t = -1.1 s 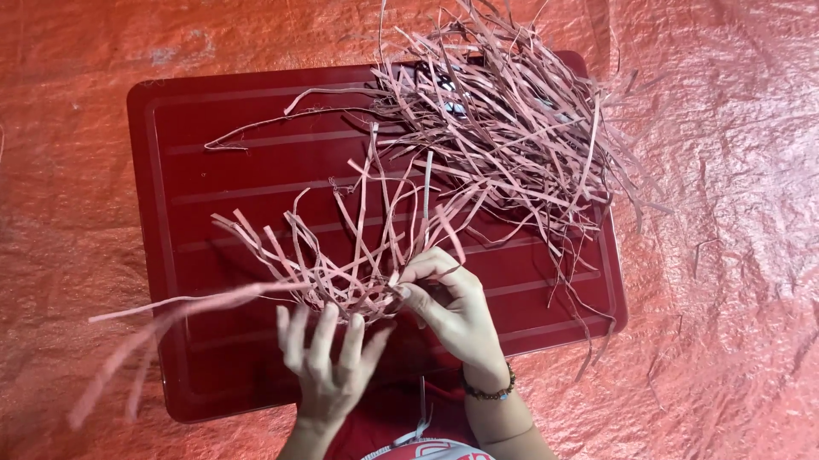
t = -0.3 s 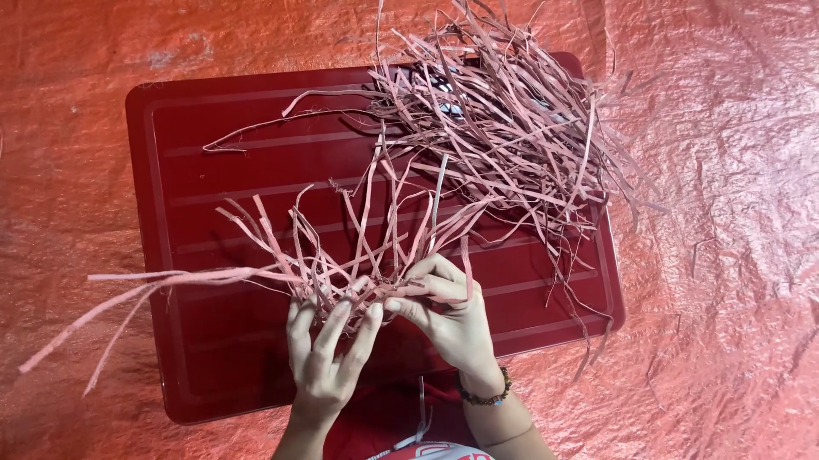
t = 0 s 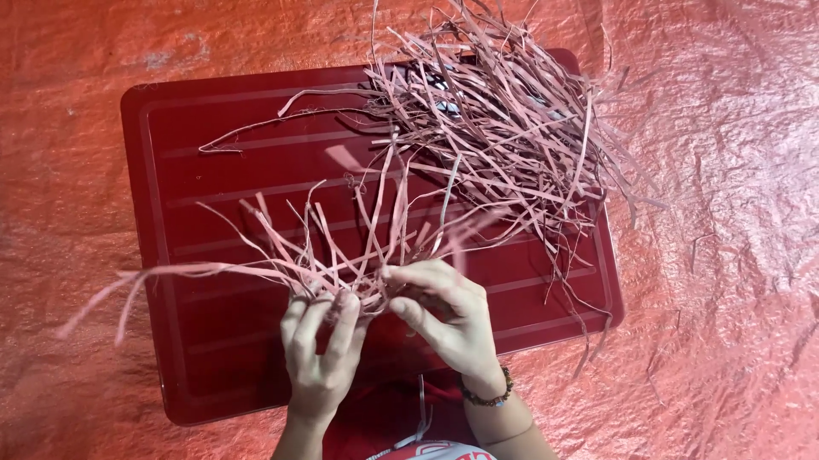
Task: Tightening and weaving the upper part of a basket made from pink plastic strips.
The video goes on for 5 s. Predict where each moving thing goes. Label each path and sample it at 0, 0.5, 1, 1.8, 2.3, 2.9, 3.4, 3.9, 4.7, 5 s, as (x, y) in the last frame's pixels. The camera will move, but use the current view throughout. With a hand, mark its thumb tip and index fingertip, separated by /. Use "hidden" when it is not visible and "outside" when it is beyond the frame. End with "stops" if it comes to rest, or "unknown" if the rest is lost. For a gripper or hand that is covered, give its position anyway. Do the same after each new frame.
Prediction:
left hand: (361, 308)/(353, 304) (367, 316)/(341, 306) (361, 300)/(362, 297) (353, 304)/(357, 295) (364, 312)/(363, 305) (365, 314)/(366, 308) (374, 329)/(353, 315) (385, 330)/(368, 301) (374, 322)/(374, 302) (369, 325)/(361, 304)
right hand: (393, 305)/(388, 274) (382, 309)/(379, 297) (384, 307)/(392, 290) (385, 307)/(377, 306) (402, 294)/(409, 283) (392, 305)/(386, 296) (396, 324)/(392, 302) (402, 300)/(396, 290) (394, 305)/(390, 298) (381, 349)/(382, 300)

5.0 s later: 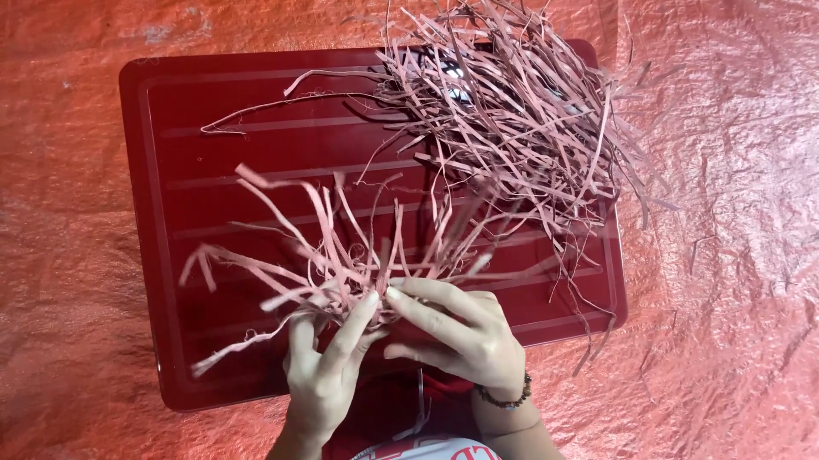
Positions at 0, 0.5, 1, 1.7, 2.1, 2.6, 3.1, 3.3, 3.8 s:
partly woven pink strip basket: (361, 294) (368, 280) (378, 287) (378, 291) (382, 300) (377, 296) (377, 296) (377, 297) (370, 304)
left hand: (376, 318)/(371, 298) (382, 310)/(338, 274) (393, 315)/(373, 297) (388, 323)/(373, 301) (375, 334)/(345, 309) (396, 328)/(375, 299) (377, 306)/(383, 298) (375, 305)/(382, 298) (391, 326)/(399, 319)
right hand: (390, 345)/(394, 295) (395, 299)/(397, 271) (408, 304)/(414, 276) (409, 302)/(410, 280) (414, 311)/(424, 285) (405, 315)/(416, 283) (404, 314)/(412, 286) (403, 315)/(409, 285) (393, 327)/(407, 290)

